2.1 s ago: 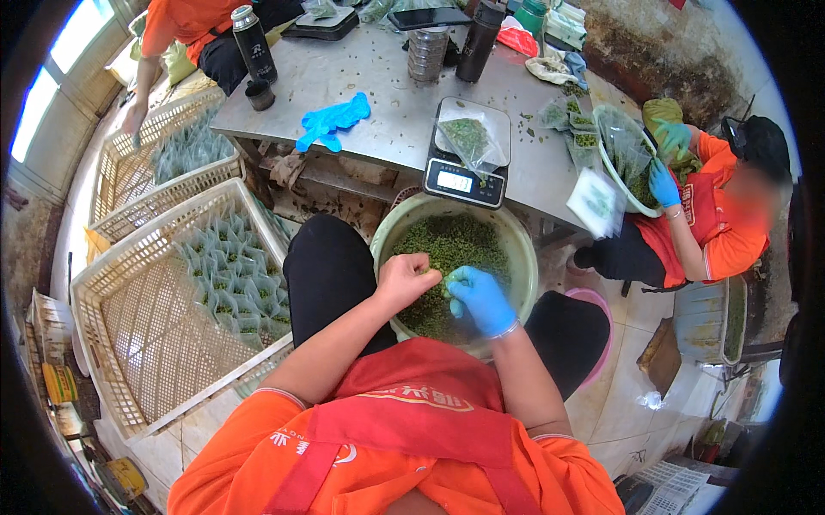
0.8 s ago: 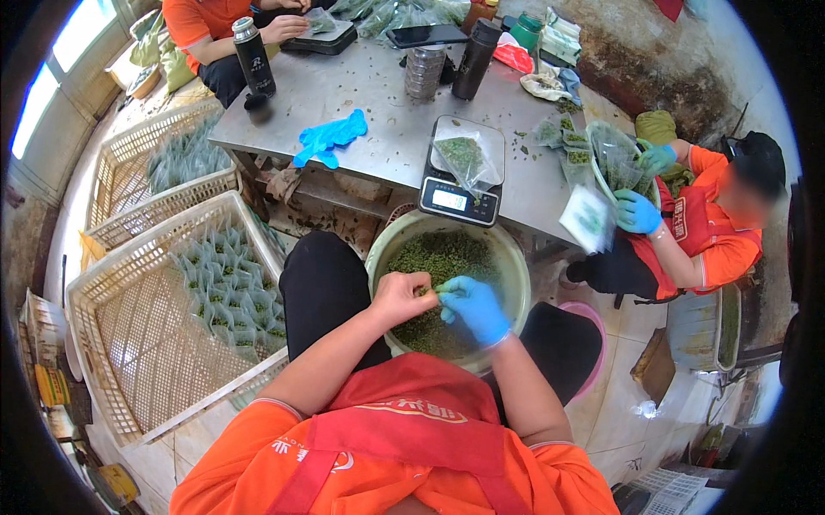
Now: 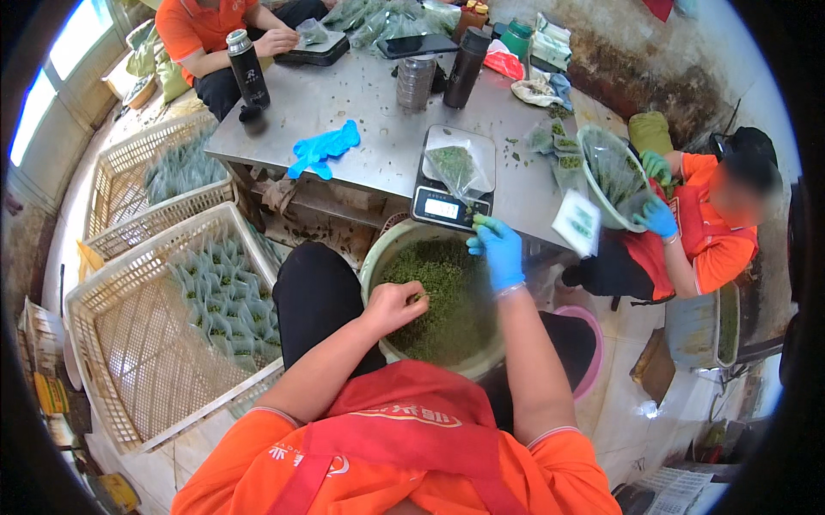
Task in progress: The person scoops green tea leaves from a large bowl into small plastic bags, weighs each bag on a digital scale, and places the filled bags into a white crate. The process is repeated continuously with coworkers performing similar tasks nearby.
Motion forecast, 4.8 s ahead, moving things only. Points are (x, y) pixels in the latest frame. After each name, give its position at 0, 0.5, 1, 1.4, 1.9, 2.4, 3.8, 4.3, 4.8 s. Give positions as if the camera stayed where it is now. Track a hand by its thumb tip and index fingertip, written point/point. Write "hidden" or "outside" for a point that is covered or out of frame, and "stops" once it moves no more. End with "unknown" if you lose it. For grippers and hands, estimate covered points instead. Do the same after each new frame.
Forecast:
small plastic bag of tea leaves: (455, 167) (455, 167) (455, 167) (455, 167) (455, 167) (455, 167) (409, 195) (392, 196) (391, 197)
left hand: (425, 300)/(418, 297) (425, 291)/(421, 294) (430, 290)/(429, 302) (416, 291)/(406, 290) (455, 273)/(458, 281) (412, 214)/(418, 227) (396, 224)/(392, 190) (399, 217)/(374, 191) (403, 215)/(373, 195)
right hand: (478, 228)/(473, 218) (460, 248)/(457, 236) (437, 296)/(432, 283) (442, 321)/(440, 320) (470, 302)/(468, 292) (458, 304)/(462, 291) (406, 225)/(398, 214) (526, 152)/(538, 136) (549, 136)/(550, 129)

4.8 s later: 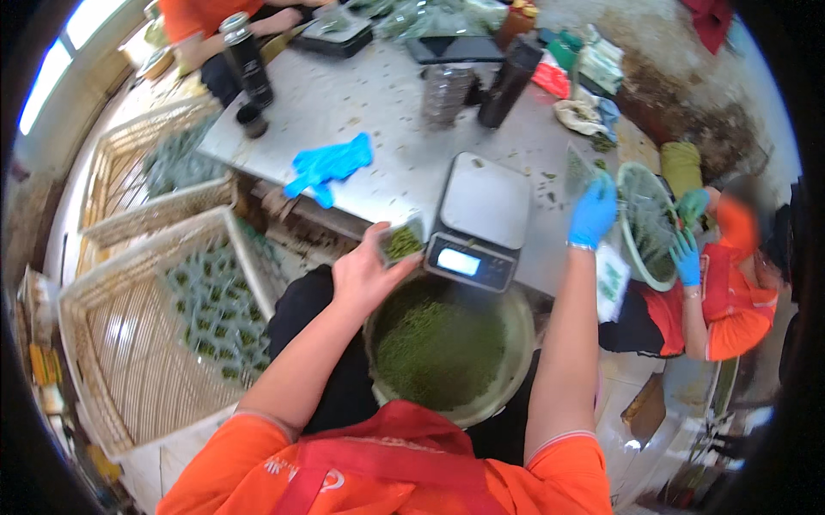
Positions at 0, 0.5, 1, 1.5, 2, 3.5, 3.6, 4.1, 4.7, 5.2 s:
small plastic bag of tea leaves: (402, 241) (192, 277) hidden hidden hidden hidden hidden hidden hidden hidden
small plastic bag of tea leaves: (580, 170) (482, 213) stops
left hand: (415, 259)/(382, 227) (201, 293)/(195, 273) (221, 361)/(213, 359) (336, 362)/(340, 351) (424, 343)/(425, 329) (434, 341)/(434, 326) (430, 342)/(426, 332) (422, 335)/(413, 333) (437, 369)/(437, 349) (416, 334)/(413, 324)
right hand: (596, 181)/(597, 171) (514, 301)/(519, 283) (448, 352)/(457, 333) (435, 359)/(446, 349) (491, 272)/(492, 245) (447, 338)/(450, 327) (443, 343)/(443, 332) (441, 358)/(445, 349) (454, 347)/(441, 338) (494, 284)/(482, 275)

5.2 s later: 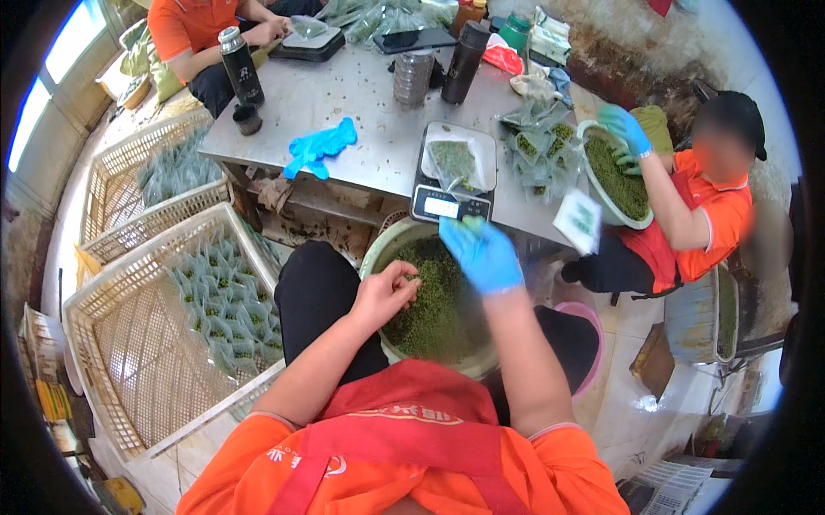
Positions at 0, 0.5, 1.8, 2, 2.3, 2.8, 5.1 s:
small plastic bag of tea leaves: (452, 164) (452, 164) (398, 186) (399, 191) (400, 191) (404, 192) hidden
left hand: (414, 281)/(410, 275) (374, 197)/(373, 192) (394, 207)/(381, 184) (394, 212)/(384, 180) (393, 215)/(383, 181) (389, 215)/(385, 180) (411, 261)/(412, 250)
right hand: (476, 226)/(463, 221) (446, 307)/(448, 301) (408, 202)/(402, 188) (402, 210)/(396, 192) (406, 227)/(396, 197) (397, 225)/(388, 208) (459, 255)/(466, 230)

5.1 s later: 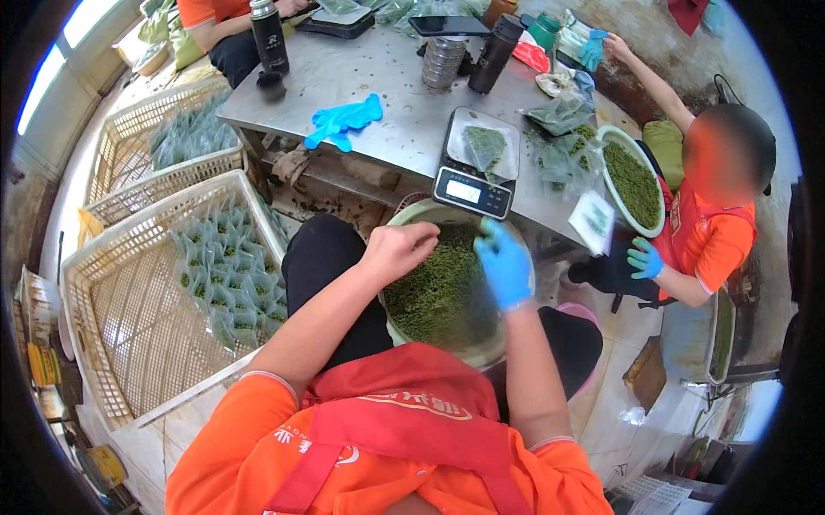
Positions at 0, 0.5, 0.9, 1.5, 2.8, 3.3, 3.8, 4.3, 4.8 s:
small plastic bag of tea leaves: (483, 147) (483, 147) (483, 147) (429, 165) (415, 171) (145, 243) (177, 239) hidden hidden
small plastic bag of tea leaves: hidden hidden hidden hidden (513, 141) (491, 156) stops
left hand: (431, 243)/(432, 232) (428, 216)/(426, 204) (406, 183)/(403, 174) (422, 197)/(411, 168) (416, 185)/(396, 170) (159, 245)/(147, 247) (189, 242)/(174, 233) (403, 201)/(404, 190) (414, 204)/(413, 195)
right hand: (478, 243)/(487, 219) (473, 250)/(477, 244) (497, 206)/(502, 185) (439, 193)/(431, 178) (534, 157)/(526, 137) (494, 256)/(489, 241) (463, 294)/(473, 277) (473, 263)/(473, 256) (491, 244)/(490, 230)

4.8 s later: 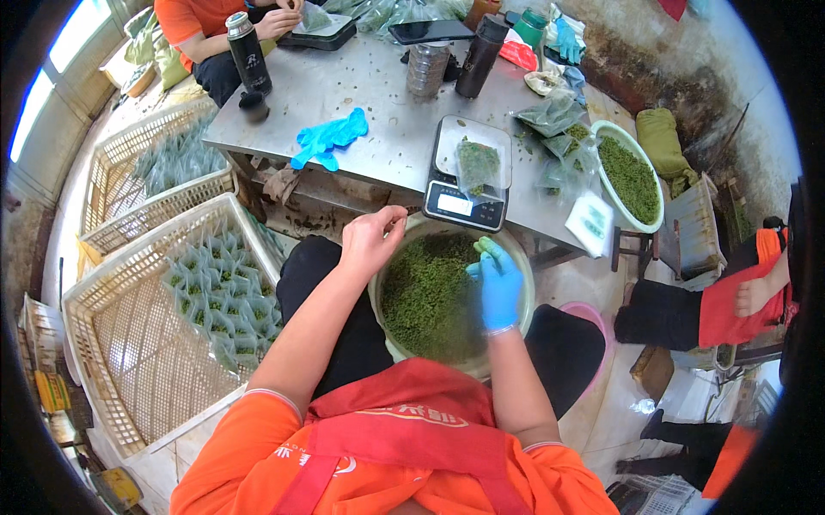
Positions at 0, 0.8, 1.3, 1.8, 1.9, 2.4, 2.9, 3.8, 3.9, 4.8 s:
small plastic bag of tea leaves: (477, 166) (419, 176) (420, 189) (401, 187) (404, 190) (385, 185) (141, 296) hidden hidden hidden
small plastic bag of tea leaves: hidden hidden hidden hidden hidden (516, 131) (475, 153) stops
left hand: (402, 221)/(401, 211) (403, 199)/(397, 172) (401, 216)/(405, 183) (409, 207)/(385, 181) (413, 209)/(385, 182) (391, 195)/(373, 184) (146, 292)/(138, 295) (243, 235)/(235, 216) (295, 225)/(291, 205) (441, 272)/(449, 246)
right hand: (484, 255)/(482, 240) (436, 203)/(430, 190) (414, 221)/(408, 209) (579, 169)/(583, 151) (586, 167)/(590, 154) (544, 150)/(543, 128) (511, 248)/(508, 234) (447, 315)/(452, 306) (458, 300)/(461, 290) (447, 260)/(455, 257)

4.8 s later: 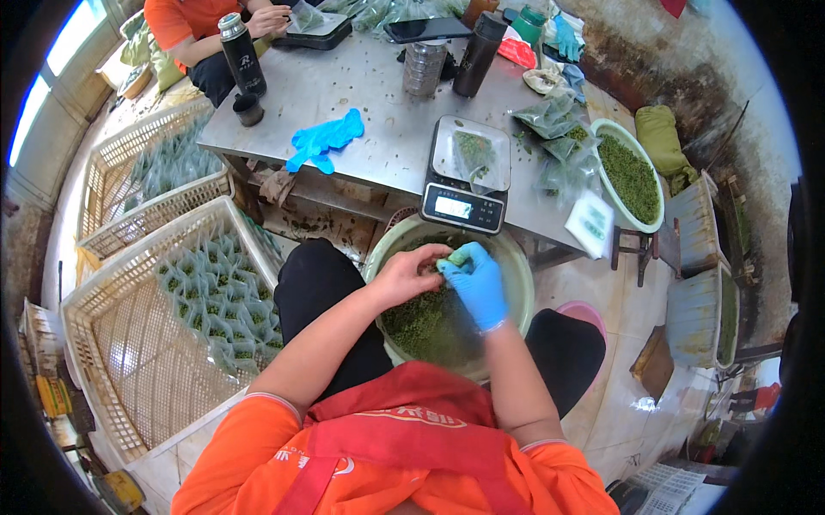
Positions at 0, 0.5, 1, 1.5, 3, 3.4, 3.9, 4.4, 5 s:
small plastic bag of tea leaves: (473, 154) (473, 154) (473, 154) (473, 154) (473, 154) (423, 172) (417, 191) (396, 185) (325, 193)
small plastic bag of tea leaves: hidden hidden hidden hidden hidden hidden (561, 180) (562, 178) (475, 154)
left hand: (439, 275)/(448, 248) (433, 277)/(436, 256) (425, 261)/(422, 252) (428, 261)/(426, 256) (397, 195)/(397, 187) (405, 202)/(392, 175) (394, 220)/(392, 179) (402, 198)/(371, 176) (316, 198)/(312, 188)
right hand: (445, 263)/(453, 260) (448, 274)/(447, 261) (478, 266)/(476, 258) (485, 200)/(486, 182) (469, 211)/(478, 187) (437, 197)/(438, 191) (408, 225)/(399, 212) (566, 191)/(570, 174) (502, 176)/(502, 161)

